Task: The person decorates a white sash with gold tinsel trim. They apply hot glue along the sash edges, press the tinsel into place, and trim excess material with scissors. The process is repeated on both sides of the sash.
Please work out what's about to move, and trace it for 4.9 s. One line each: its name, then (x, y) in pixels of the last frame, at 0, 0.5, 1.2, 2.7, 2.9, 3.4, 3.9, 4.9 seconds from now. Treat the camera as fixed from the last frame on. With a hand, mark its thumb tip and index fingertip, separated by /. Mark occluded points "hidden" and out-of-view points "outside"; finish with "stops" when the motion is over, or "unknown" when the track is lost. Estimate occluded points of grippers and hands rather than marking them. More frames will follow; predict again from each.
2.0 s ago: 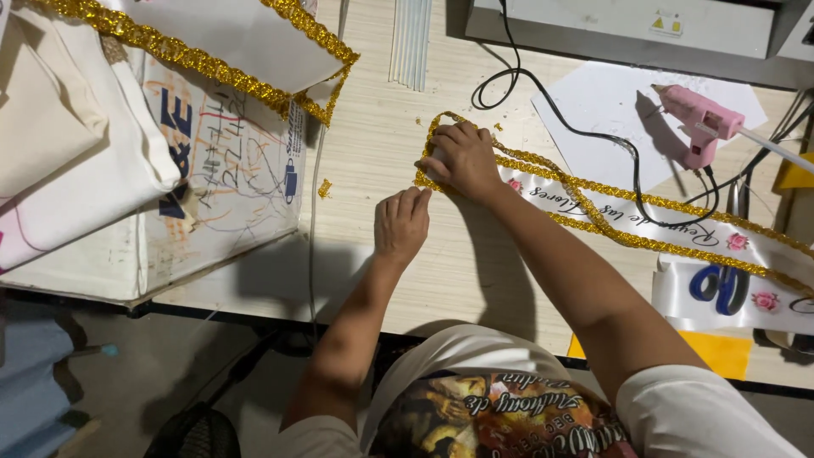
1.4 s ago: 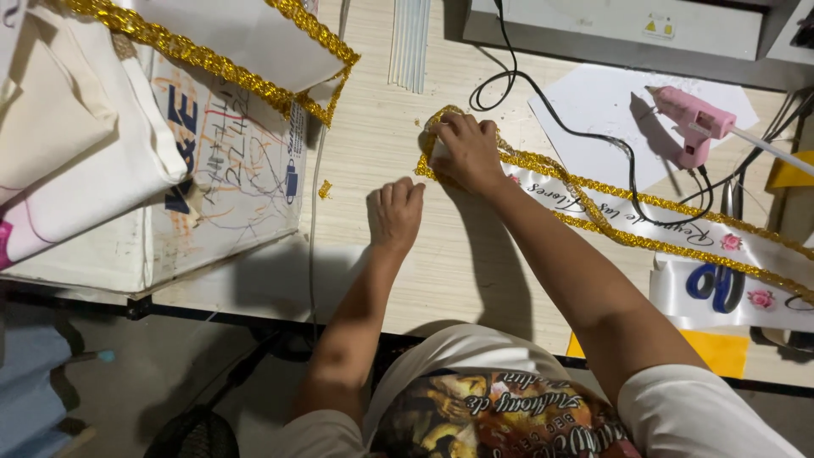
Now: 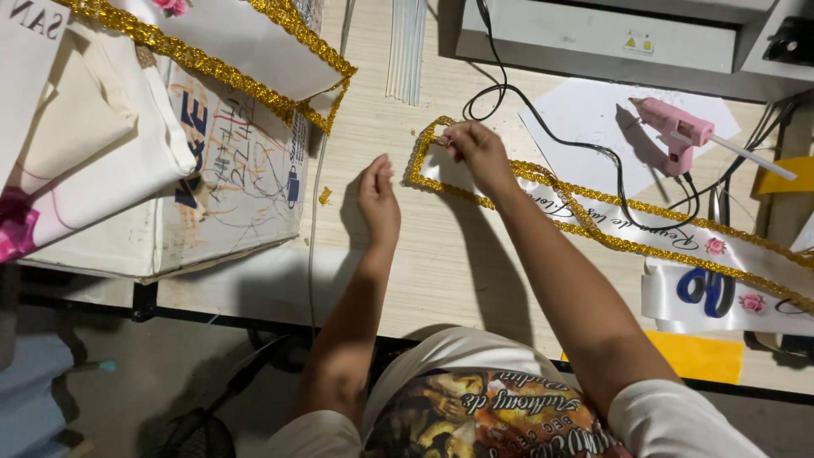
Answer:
white "Reyna de las Flores" sash with gold edging: (604, 219) (604, 219) (604, 219) (618, 226) (621, 224) (616, 223) (614, 220) (644, 233)
loose strand of gold tinsel trim: (562, 195) (562, 195) (562, 195) (562, 195) (562, 195) (562, 195) (562, 195) (552, 182)
left hand: (386, 169)/(388, 157) (453, 167)/(448, 141) (475, 181)/(472, 159) (428, 198)/(430, 181) (427, 199)/(429, 181) (428, 203)/(426, 186) (425, 199)/(426, 181) (462, 138)/(444, 120)
right hand: (457, 133)/(449, 140) (454, 141)/(450, 141) (481, 130)/(474, 154) (457, 146)/(443, 143) (454, 157)/(449, 135) (425, 188)/(425, 174) (446, 135)/(441, 126) (560, 139)/(562, 132)

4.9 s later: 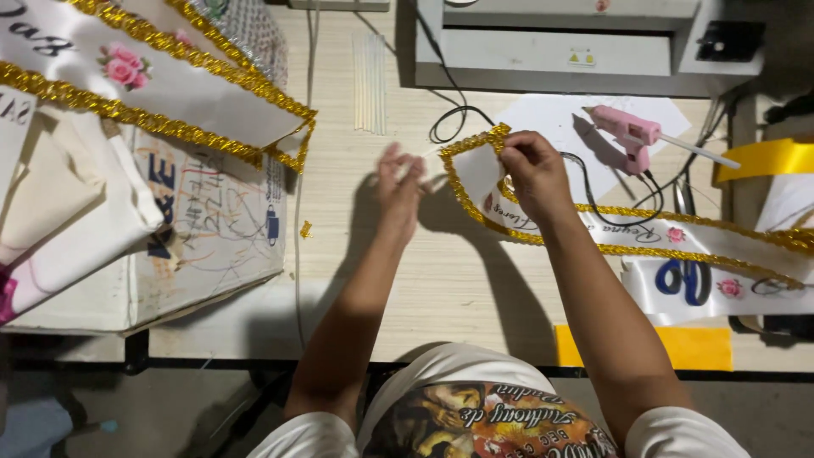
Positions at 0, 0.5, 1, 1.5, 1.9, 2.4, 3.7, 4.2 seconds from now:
white "Reyna de las Flores" sash with gold edging: (603, 230) (635, 238) (641, 245) (645, 248) (666, 255) (611, 248) (669, 254) (665, 255)
loose strand of gold tinsel trim: (509, 191) (540, 200) (540, 208) (541, 208) (565, 234) (570, 240) (562, 230) (562, 231)
left hand: (417, 160)/(400, 145) (414, 167)/(407, 161) (482, 196)/(475, 190) (482, 193)/(478, 184) (477, 193)/(474, 186) (484, 202)/(477, 192) (464, 203)/(462, 195) (469, 205)/(466, 199)
right hand: (505, 151)/(506, 145) (554, 161)/(556, 154) (539, 169)/(549, 140) (552, 149)/(562, 129) (599, 131)/(594, 161) (499, 209)/(498, 192) (521, 140)/(509, 142) (509, 189)/(499, 166)

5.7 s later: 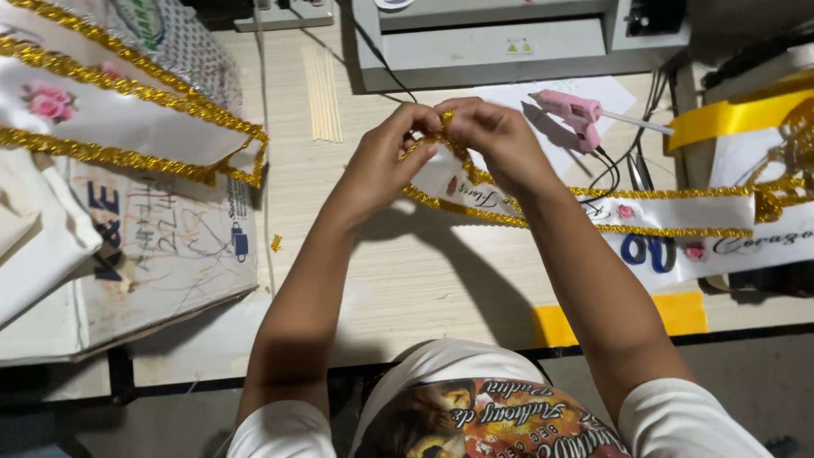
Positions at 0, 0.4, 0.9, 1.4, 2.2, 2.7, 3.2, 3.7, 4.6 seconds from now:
white "Reyna de las Flores" sash with gold edging: (591, 209) (564, 201) (580, 207) (649, 208) (619, 197) (629, 194) (619, 201) (609, 202) (603, 203)
blue-handled scissors: (649, 237) (649, 237) (649, 237) (647, 250) (588, 226) (529, 202) (504, 192) (503, 190) (493, 186)
loose strand of gold tinsel trim: (477, 174) (528, 164) (630, 170) (764, 169) (725, 128) (589, 92) (506, 102) (494, 97) (482, 129)
left hand: (439, 150)/(434, 130) (432, 155)/(439, 135) (417, 156)/(426, 126) (560, 169)/(589, 145) (492, 136)/(513, 101) (443, 162)/(455, 117) (445, 168)/(455, 135) (441, 164)/(448, 128) (439, 157)/(449, 140)
right hand: (451, 127)/(443, 127) (544, 104)/(535, 121) (639, 161)/(630, 160) (641, 261)/(667, 252) unknown

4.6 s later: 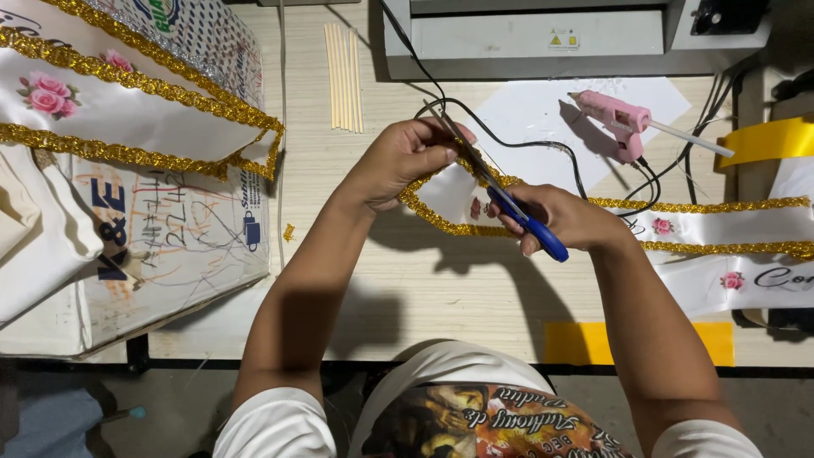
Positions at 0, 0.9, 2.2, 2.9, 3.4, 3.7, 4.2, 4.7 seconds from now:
white "Reyna de las Flores" sash with gold edging: (633, 225) (624, 227) (617, 236) (607, 233) stops
blue-handled scissors: (509, 204) (501, 204) (695, 271) stops
loose strand of gold tinsel trim: (490, 173) (493, 184) (566, 294) stops
left hand: (455, 157)/(467, 138) (461, 164)/(469, 155) (451, 149)/(458, 127) (427, 168)/(428, 162) (431, 166)/(445, 151) (435, 163)/(449, 149) (443, 170)/(453, 158) (440, 164)/(452, 149)
right hand: (517, 261)/(489, 216) (524, 263)/(485, 221) (631, 218)/(641, 202) (464, 148)/(455, 152) (457, 157)/(458, 148) (454, 159)/(456, 149) (455, 159)/(462, 148) (469, 148)/(468, 147)

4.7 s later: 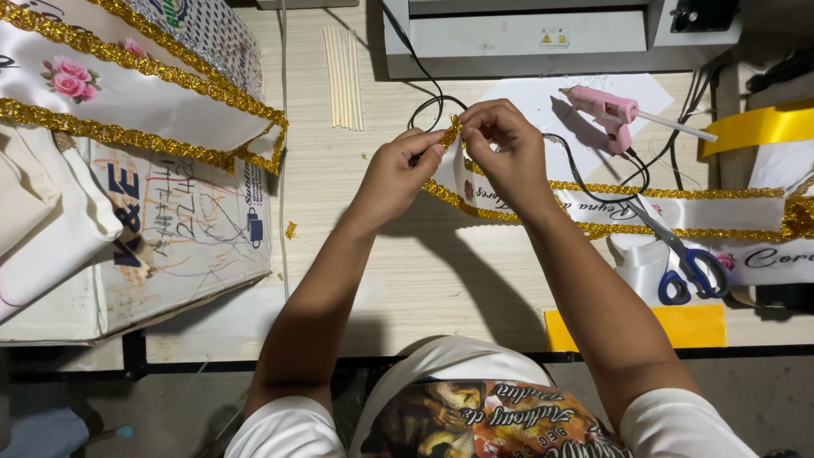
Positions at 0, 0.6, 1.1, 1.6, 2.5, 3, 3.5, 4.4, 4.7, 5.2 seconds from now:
white "Reyna de las Flores" sash with gold edging: (598, 210) (596, 210) (596, 210) (596, 210) (592, 43) (621, 66) (600, 211) (571, 232) stops
left hand: (441, 149)/(451, 135) (430, 144)/(445, 135) (435, 149)/(435, 145) (434, 150)/(426, 148) (583, 82)/(566, 40) (489, 117)/(505, 88) (390, 193)/(393, 189) (478, 213)/(483, 206) (513, 206)/(518, 183) (538, 250)/(543, 227)
right hand: (469, 132)/(467, 131) (494, 100)/(495, 126) (451, 132)/(452, 95) (498, 90)/(494, 78) unknown

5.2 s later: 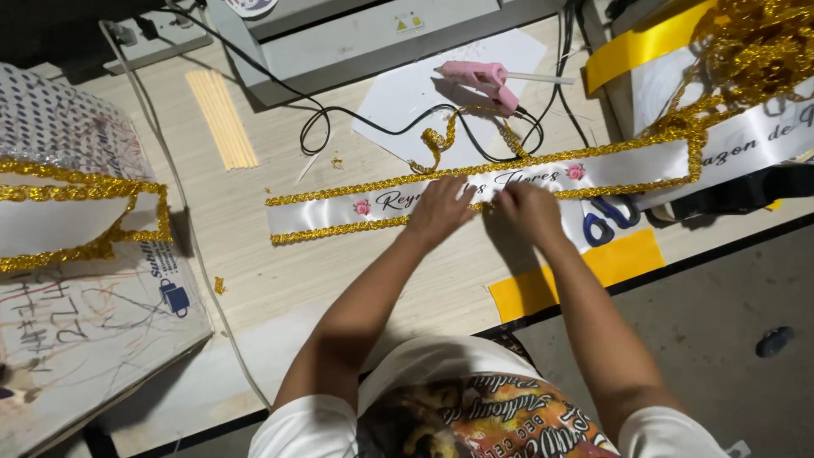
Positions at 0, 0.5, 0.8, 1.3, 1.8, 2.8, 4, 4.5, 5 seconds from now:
white "Reyna de las Flores" sash with gold edging: (493, 187) (494, 172) (484, 171) (482, 192) (472, 194) (461, 204) (469, 206) (471, 211) (439, 212)
blue-handled scissors: (594, 209) (594, 209) (594, 209) (594, 209) (594, 209) (594, 209) (594, 209) (642, 252) (725, 259)
loose strand of gold tinsel trim: (439, 140) (445, 137) (451, 150) (459, 265) (417, 257) (396, 228) (525, 279) stops
left hand: (473, 210)/(469, 186) (466, 196)/(473, 184) (462, 197)/(468, 184) (468, 213)/(466, 195) (378, 248)/(376, 253) (334, 237)/(326, 236) (566, 215)/(560, 209) (559, 209)/(554, 205) (544, 239)/(535, 236)
right hand: (499, 201)/(504, 200) (460, 196)/(462, 183) (456, 178)/(456, 160) (429, 284)/(419, 278) (456, 269)/(458, 268) (554, 210)/(554, 211) (622, 199)/(616, 187) (632, 256)/(638, 220) (753, 258)/(741, 224)

